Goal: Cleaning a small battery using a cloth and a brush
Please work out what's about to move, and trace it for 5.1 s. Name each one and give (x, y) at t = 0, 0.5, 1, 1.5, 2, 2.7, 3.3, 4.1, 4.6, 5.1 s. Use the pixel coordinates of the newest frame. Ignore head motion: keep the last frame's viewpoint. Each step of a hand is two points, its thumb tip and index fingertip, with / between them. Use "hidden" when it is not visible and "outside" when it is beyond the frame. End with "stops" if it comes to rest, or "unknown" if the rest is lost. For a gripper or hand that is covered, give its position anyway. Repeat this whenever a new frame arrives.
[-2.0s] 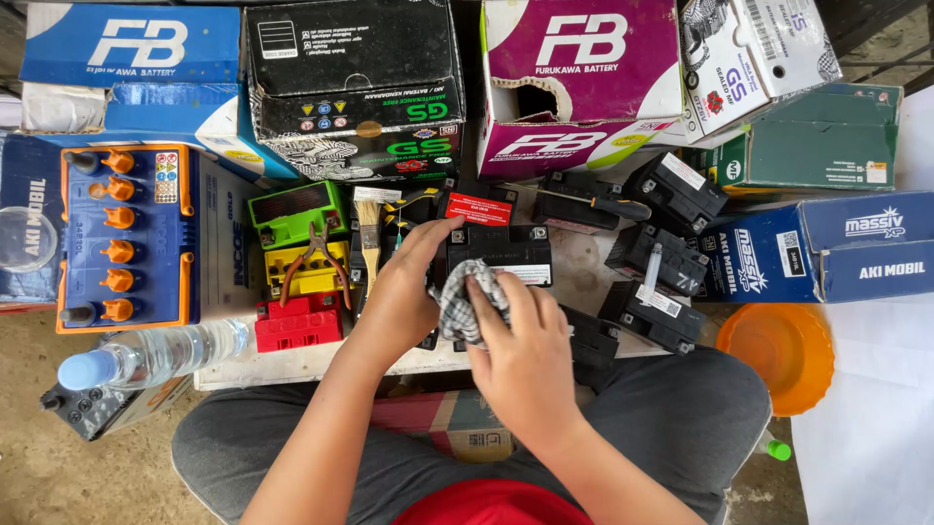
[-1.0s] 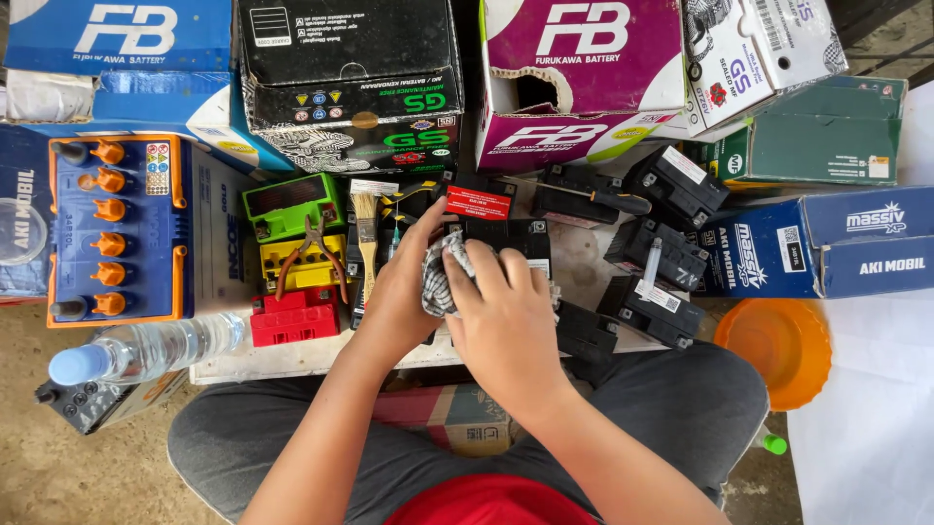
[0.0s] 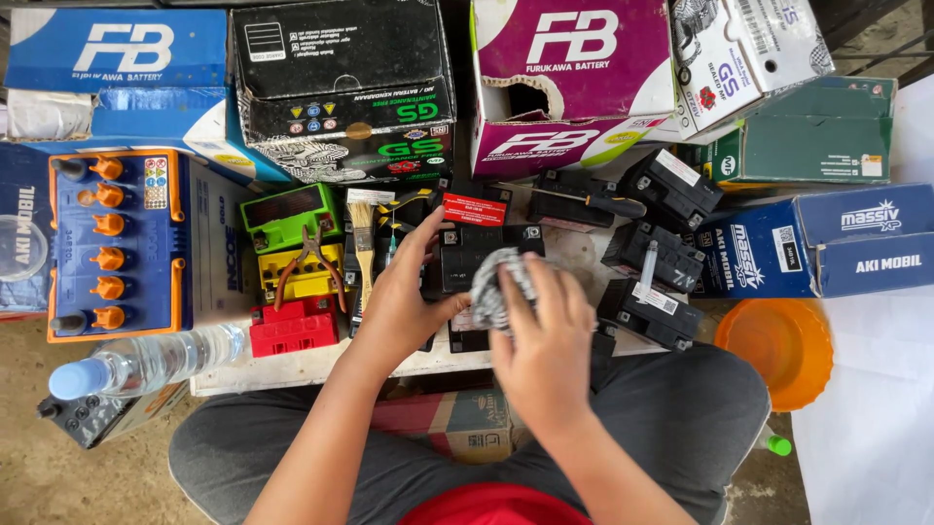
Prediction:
gray-and-white checkered cloth: (502, 289) (573, 300) (584, 303) (576, 280) (461, 271) (543, 284) (551, 272) (540, 272) (481, 215) (466, 245)
left hand: (463, 300)/(435, 209) (478, 289)/(458, 231) (462, 295)/(473, 274) (454, 293)/(438, 242) (451, 299)/(439, 216) (477, 288)/(450, 213) (476, 255)/(447, 210) (495, 309)/(447, 197) (487, 307)/(445, 210) (482, 290)/(450, 197)
right hand: (502, 314)/(500, 274) (583, 322)/(583, 279) (598, 324)/(599, 281) (581, 303)/(592, 256) (467, 291)/(455, 257) (556, 292)/(554, 236) (561, 278)/(557, 232) (548, 275)/(544, 236) (477, 251)/(481, 185) (440, 256)/(453, 249)

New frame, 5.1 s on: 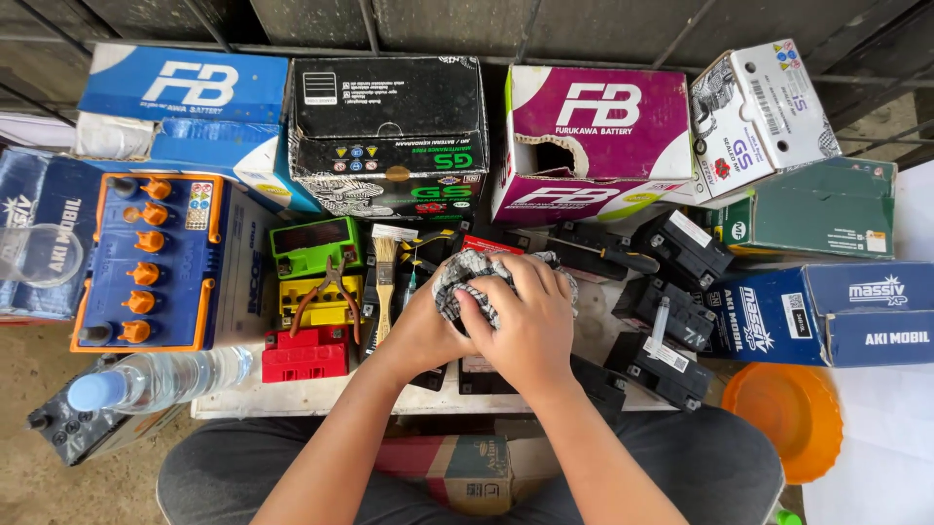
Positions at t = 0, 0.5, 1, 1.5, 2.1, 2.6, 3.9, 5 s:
gray-and-white checkered cloth: (489, 283) (489, 290) (512, 276) (494, 290) (487, 296) (489, 286) (491, 308) (511, 288)
left hand: (500, 327)/(475, 235) (498, 342)/(479, 254) (499, 349)/(475, 254) (491, 342)/(477, 254) (495, 348)/(478, 254) (491, 347)/(473, 259) (494, 352)/(477, 258) (507, 354)/(480, 255)
right hand: (463, 291)/(476, 286) (469, 296)/(467, 269) (517, 280)/(517, 256) (473, 298)/(470, 268) (466, 310)/(459, 280) (460, 292)/(461, 262) (463, 320)/(459, 295) (517, 298)/(519, 270)

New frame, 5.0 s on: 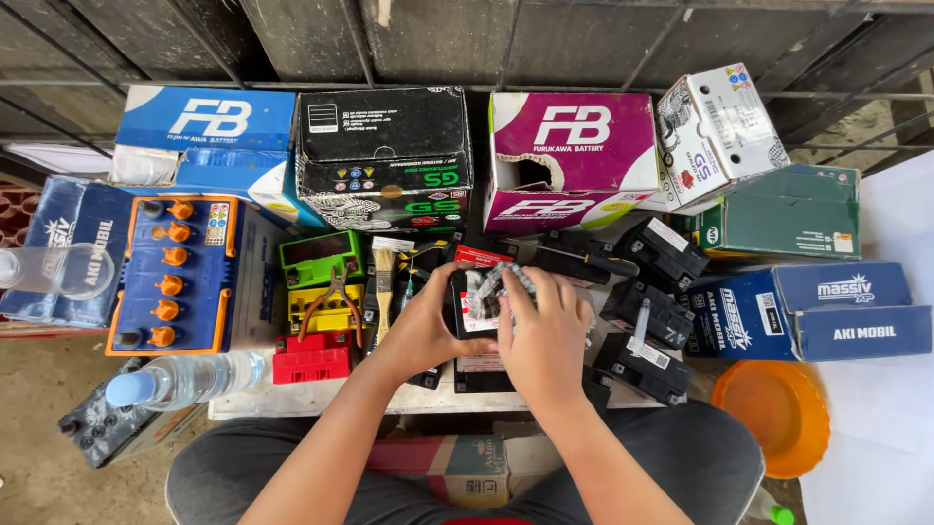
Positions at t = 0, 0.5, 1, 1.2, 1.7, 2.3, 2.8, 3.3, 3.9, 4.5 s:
gray-and-white checkered cloth: (498, 290) (496, 293) (499, 296) (516, 284) (510, 276) (493, 282) (488, 292) (504, 291) (514, 297) (517, 287)
right hand: (503, 299)/(504, 274) (505, 304)/(504, 279) (513, 302)/(502, 280) (529, 291)/(525, 271) (511, 283)/(516, 263) (493, 294)/(487, 274) (485, 303)/(483, 277) (510, 302)/(514, 278) (515, 302)/(523, 299) (522, 293)/(521, 277)

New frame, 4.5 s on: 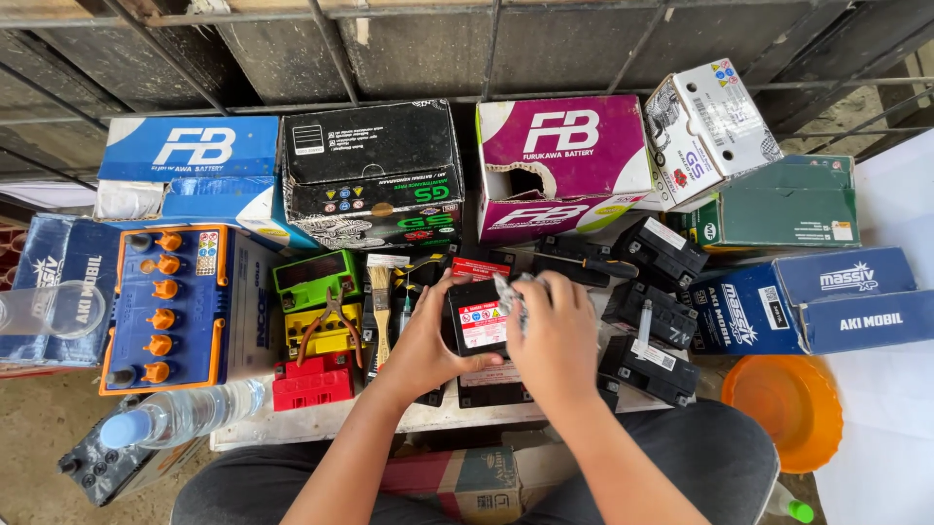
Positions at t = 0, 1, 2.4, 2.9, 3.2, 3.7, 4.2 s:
gray-and-white checkered cloth: (515, 298) (494, 336) (505, 295) (506, 325) (475, 321) (499, 300) (511, 295)
left hand: (497, 368)/(465, 284) (490, 363)/(465, 281) (498, 355)/(442, 291) (474, 357)/(448, 308) (464, 352)/(449, 308) (466, 348)/(450, 303) (473, 337)/(450, 301)
right hand: (521, 304)/(519, 288) (495, 345)/(486, 330) (502, 300)/(499, 286) (511, 335)/(502, 320) (478, 331)/(468, 317) (494, 308)/(490, 293) (510, 304)/(505, 292)

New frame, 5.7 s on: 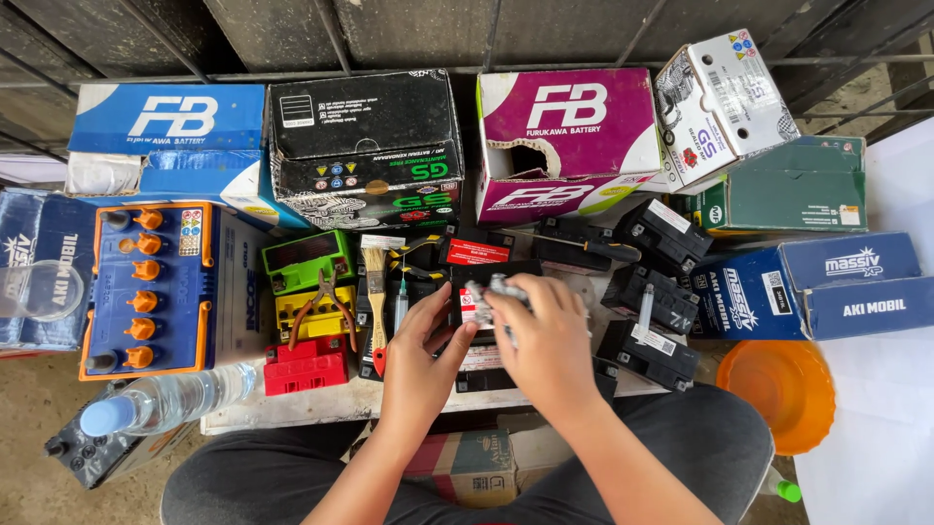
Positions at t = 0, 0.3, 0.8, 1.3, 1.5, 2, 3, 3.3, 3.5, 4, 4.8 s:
gray-and-white checkered cloth: (498, 300) (489, 280) (498, 270) (513, 276) (478, 280) (535, 286) (471, 322) (472, 289) (471, 318) (550, 301) (556, 345)
left hand: (474, 324)/(448, 286) (473, 324)/(447, 283) (472, 324)/(447, 286) (474, 324)/(447, 286) (467, 326)/(444, 286) (473, 322)/(447, 284) (451, 348)/(428, 247) (456, 344)/(431, 243) (451, 346)/(433, 245) (482, 352)/(468, 252) (516, 335)/(544, 251)
right hand: (499, 312)/(490, 300) (487, 284)/(479, 270) (499, 278)/(490, 266) (512, 284)/(507, 270) (476, 285)/(465, 270) (538, 293)/(530, 278) (463, 337)/(450, 332) (467, 296)/(457, 284) (468, 328)/(455, 317) (550, 305)/(541, 290) (555, 332)/(549, 317)

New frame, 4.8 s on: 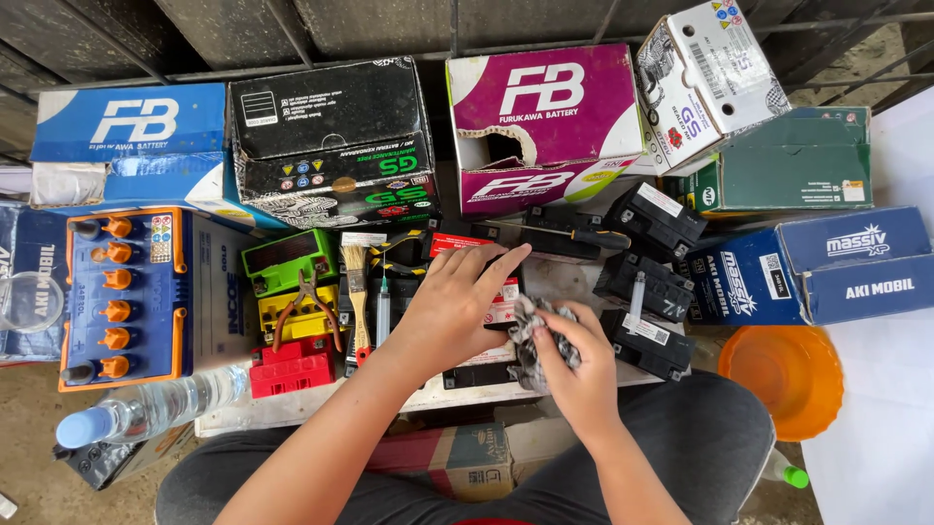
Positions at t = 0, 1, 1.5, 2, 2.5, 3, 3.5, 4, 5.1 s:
small black battery with QR sticker and red-white warning label: (480, 292) (442, 297) (442, 300) (435, 299) (421, 297) (448, 321) (455, 318) (454, 316) (462, 312)
gray-and-white checkered cloth: (541, 344) (470, 272) (468, 318) (441, 318) (419, 277) (461, 310) (458, 291) (462, 331) (448, 356)
left hand: (500, 334)/(523, 248) (468, 343)/(426, 245) (459, 348)/(424, 256) (435, 345)/(407, 260) (436, 336)/(398, 252) (469, 368)/(444, 268) (472, 369)/(446, 279) (467, 369)/(447, 276) (465, 360)/(442, 273)
right hand: (539, 331)/(533, 315) (465, 272)/(455, 257) (467, 314)/(456, 303) (446, 322)/(436, 306) (422, 276)/(407, 261) (464, 315)/(454, 301) (461, 292)/(453, 282) (466, 334)/(457, 323) (456, 357)/(442, 354)

